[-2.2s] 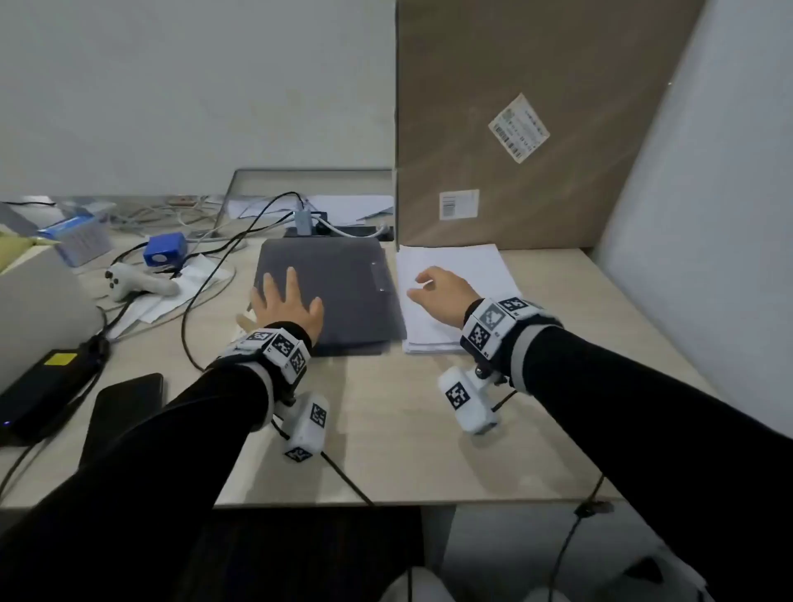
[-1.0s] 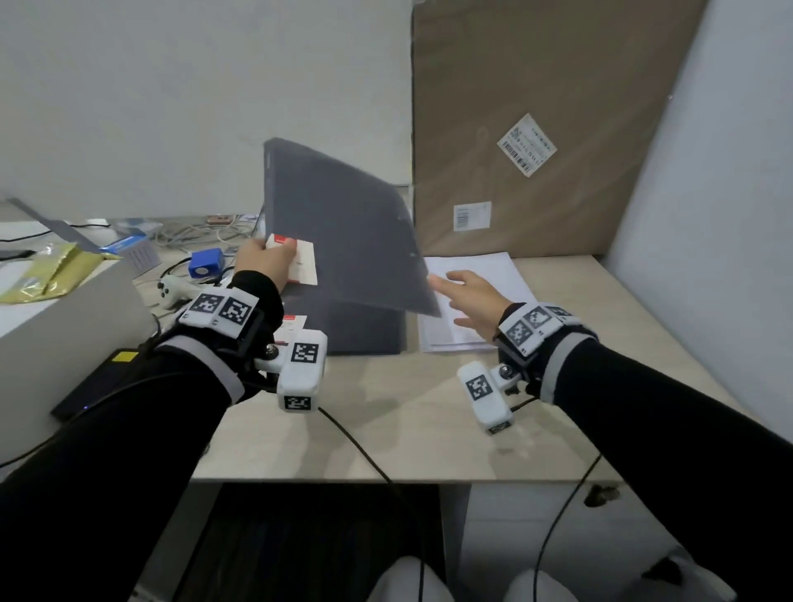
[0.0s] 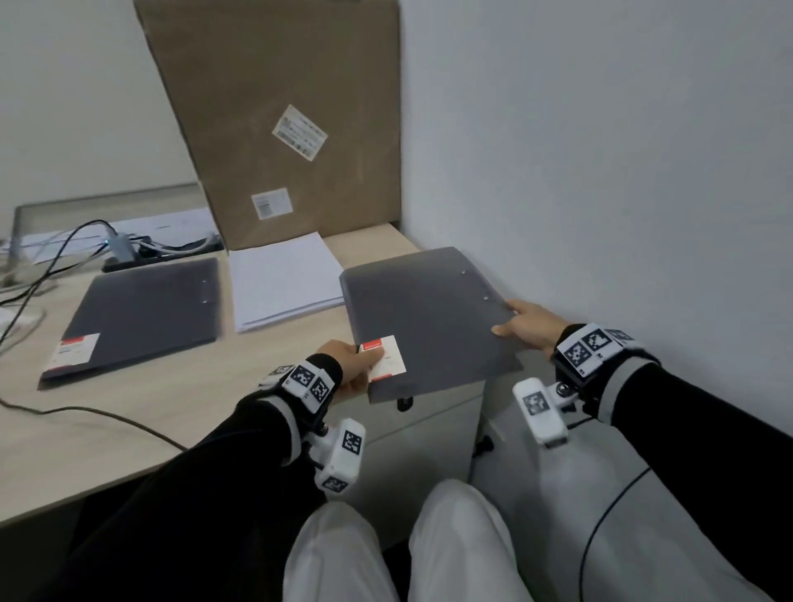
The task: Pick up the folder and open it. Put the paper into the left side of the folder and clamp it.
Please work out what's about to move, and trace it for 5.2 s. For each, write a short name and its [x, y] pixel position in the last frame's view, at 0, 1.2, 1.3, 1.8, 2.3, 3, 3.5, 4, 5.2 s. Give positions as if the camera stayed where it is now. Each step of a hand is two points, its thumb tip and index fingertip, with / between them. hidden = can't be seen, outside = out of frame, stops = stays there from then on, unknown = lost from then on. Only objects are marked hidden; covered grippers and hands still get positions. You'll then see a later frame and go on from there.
grey plastic folder with metal clamps: [428, 320] [354, 342] [354, 342] [382, 362] [389, 378] [385, 380] [383, 398] stops
left hand: [382, 348]/[371, 373] [199, 372]/[202, 380] [180, 374]/[185, 391] [183, 408]/[176, 388] [230, 431]/[224, 383] [213, 359]/[213, 391] [242, 357]/[247, 352] [347, 363]/[333, 333] [335, 346]/[315, 326]
right hand: [493, 331]/[490, 315] [299, 366]/[322, 320] [307, 376]/[330, 325] [344, 407]/[349, 350] [342, 391]/[347, 336] [341, 410]/[342, 347] [343, 366]/[348, 326] [372, 341]/[377, 303] [402, 278]/[407, 276]

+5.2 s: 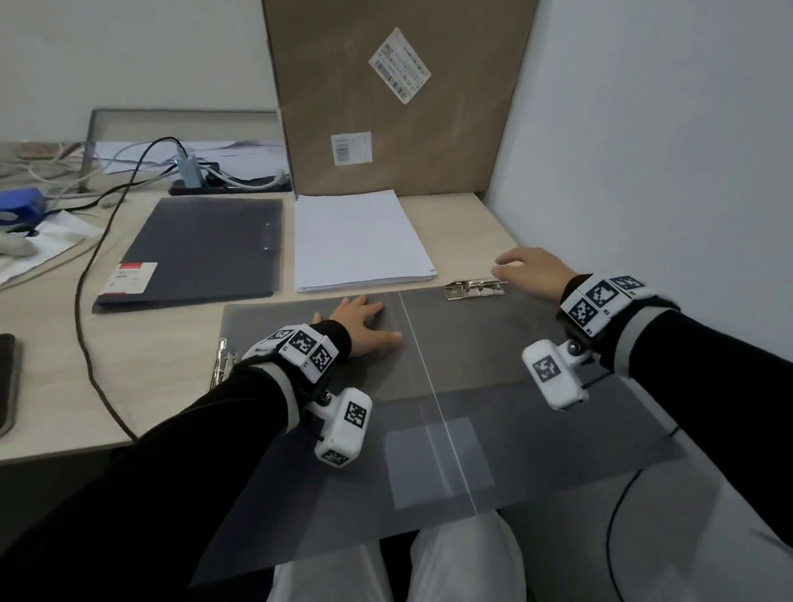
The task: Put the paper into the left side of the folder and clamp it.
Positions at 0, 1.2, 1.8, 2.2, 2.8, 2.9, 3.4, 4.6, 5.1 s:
bundle of white paper sheets: [359, 238] [359, 238] [359, 238] [355, 233] [352, 214] [352, 195] [368, 192] [350, 334] [320, 389]
left hand: [401, 333]/[381, 302] [335, 265]/[311, 260] [337, 251]/[309, 242] [319, 238]/[294, 232] [308, 239]/[304, 238] [296, 235]/[303, 228] [297, 232]/[294, 215] [229, 338]/[227, 322] [219, 376]/[218, 349]
right hand: [495, 269]/[498, 266] [397, 266]/[416, 259] [395, 267]/[415, 258] [393, 267]/[416, 258] [405, 238]/[425, 243] [405, 214]/[428, 225] [425, 211]/[414, 198] [395, 347]/[410, 344] [370, 398]/[383, 389]

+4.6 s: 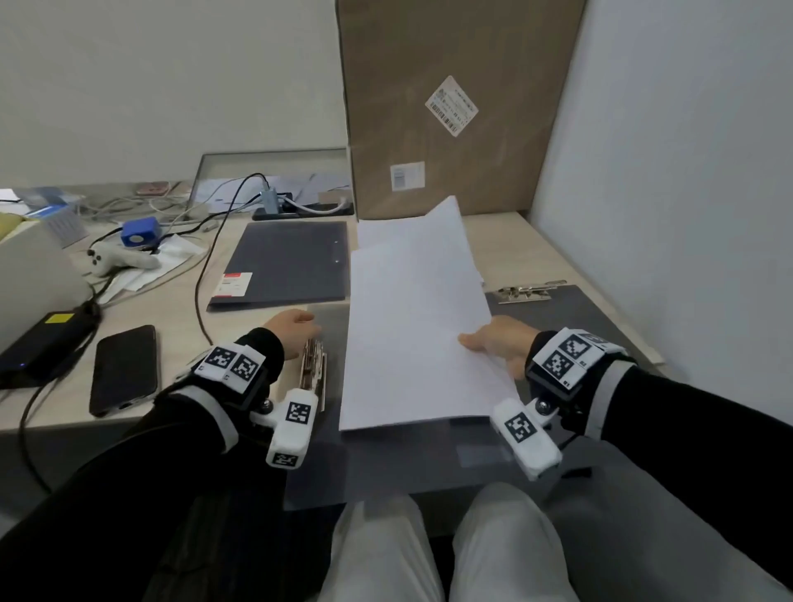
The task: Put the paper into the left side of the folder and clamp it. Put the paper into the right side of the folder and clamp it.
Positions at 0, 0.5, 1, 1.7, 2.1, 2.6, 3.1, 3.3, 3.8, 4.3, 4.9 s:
bundle of white paper sheets: [415, 329] [391, 372] [389, 380] [399, 391] [398, 391] [395, 390] [395, 389] [396, 389] [395, 400] stops
left hand: [319, 329]/[313, 318] [311, 359]/[306, 340] [318, 364]/[327, 337] [337, 374]/[336, 347] [338, 383]/[337, 354] [309, 327]/[313, 331] [311, 413]/[320, 361] [308, 415]/[316, 373] [316, 412]/[311, 353] [367, 285]/[360, 274] [386, 275]/[370, 269]
right hand: [455, 340]/[466, 339] [435, 382]/[444, 377] [432, 391]/[444, 384] [430, 372]/[460, 313] [377, 411]/[377, 340] [378, 415]/[378, 340] [379, 416]/[377, 342] [381, 416]/[378, 341] [379, 404]/[379, 340] [472, 274]/[477, 263] [452, 274]/[468, 260]

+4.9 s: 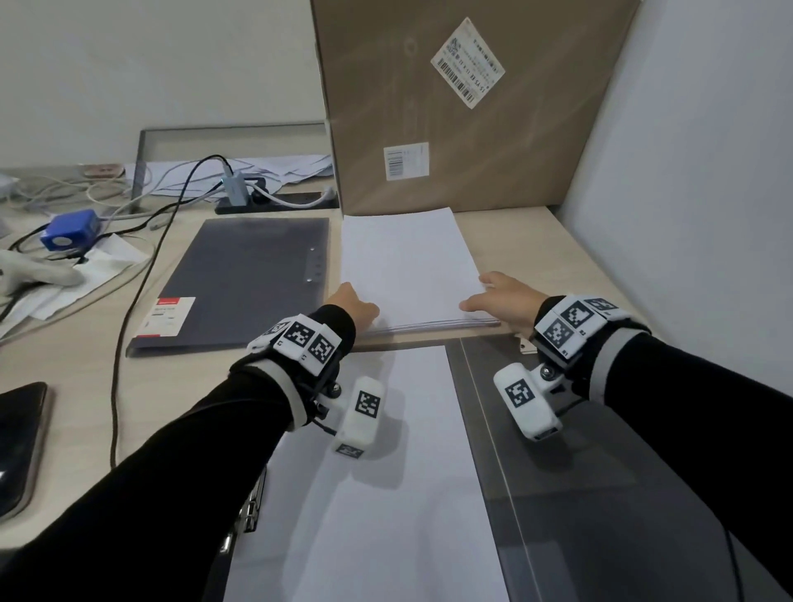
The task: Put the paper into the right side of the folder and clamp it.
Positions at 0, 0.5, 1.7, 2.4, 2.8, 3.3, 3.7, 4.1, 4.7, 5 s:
bundle of white paper sheets: [410, 269] [410, 268] [413, 204] [409, 287] [394, 306] [402, 304] [396, 284] [406, 272] [617, 465] [611, 467]
left hand: [369, 306]/[351, 293] [372, 300]/[352, 291] [313, 301]/[316, 273] [351, 360]/[346, 344] [263, 193]/[270, 182] [207, 20]/[223, 134] [320, 274]/[317, 259] [350, 320]/[344, 306] [534, 464]/[514, 453] [499, 436]/[479, 385]
right hand: [460, 304]/[483, 279] [453, 307]/[482, 286] [501, 280]/[492, 264] [458, 372]/[462, 350] [458, 340]/[463, 306] [467, 312]/[471, 280] [457, 316]/[460, 289] [478, 347]/[475, 322] [716, 477]/[703, 451] [739, 507]/[728, 477]

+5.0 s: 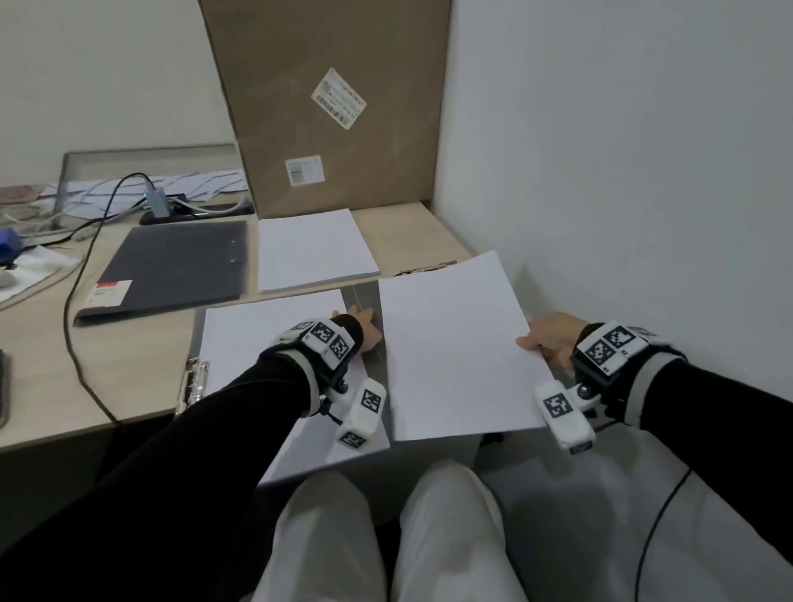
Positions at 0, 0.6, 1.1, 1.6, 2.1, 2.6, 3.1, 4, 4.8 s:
bundle of white paper sheets: [456, 348] [439, 369] [438, 363] [438, 363] [440, 359] [435, 362] [435, 362] [442, 363] [448, 367]
left hand: [376, 331]/[365, 308] [353, 352]/[352, 319] [353, 340]/[351, 314] [379, 341]/[363, 315] [379, 340]/[357, 332] [378, 343]/[363, 331] [384, 343]/[370, 316] [403, 285]/[399, 274] [441, 274]/[444, 255]
right hand: [519, 347]/[521, 339] [505, 363]/[502, 362] [504, 355]/[502, 351] [499, 350]/[501, 341] [503, 341]/[506, 339] [500, 340]/[505, 341] [496, 340]/[505, 332] [439, 333]/[458, 289] [437, 335]/[457, 287]

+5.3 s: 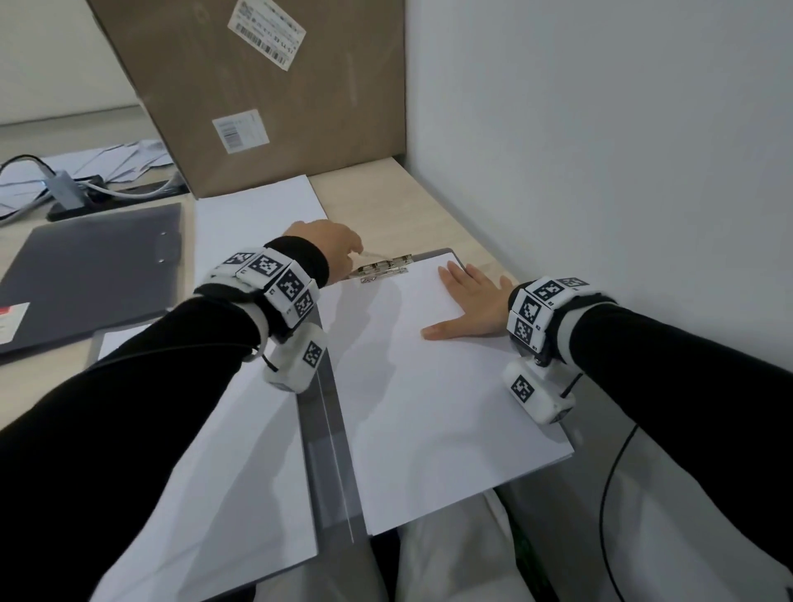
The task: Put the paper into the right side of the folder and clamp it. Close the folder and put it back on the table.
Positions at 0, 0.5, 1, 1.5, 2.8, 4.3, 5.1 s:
grey plastic folder with metal clamps: [318, 397] [318, 397] [318, 397] [318, 397] [371, 327] [445, 301] [404, 194]
bundle of white paper sheets: [217, 459] [217, 459] [217, 459] [217, 459] [257, 364] hidden hidden
bundle of white paper sheets: [431, 382] [430, 385] [431, 385] [431, 385] [472, 289] hidden hidden
left hand: [348, 248]/[361, 243] [332, 282]/[337, 275] [320, 285]/[340, 261] [337, 381]/[352, 339] [196, 384]/[165, 369] [570, 375]/[538, 312] [331, 249]/[341, 259]
right hand: [423, 333]/[443, 269] [423, 333]/[442, 269] [426, 329]/[443, 271] [509, 320]/[518, 328] [552, 297]/[553, 262] [523, 288]/[490, 310] [504, 163]/[478, 173]

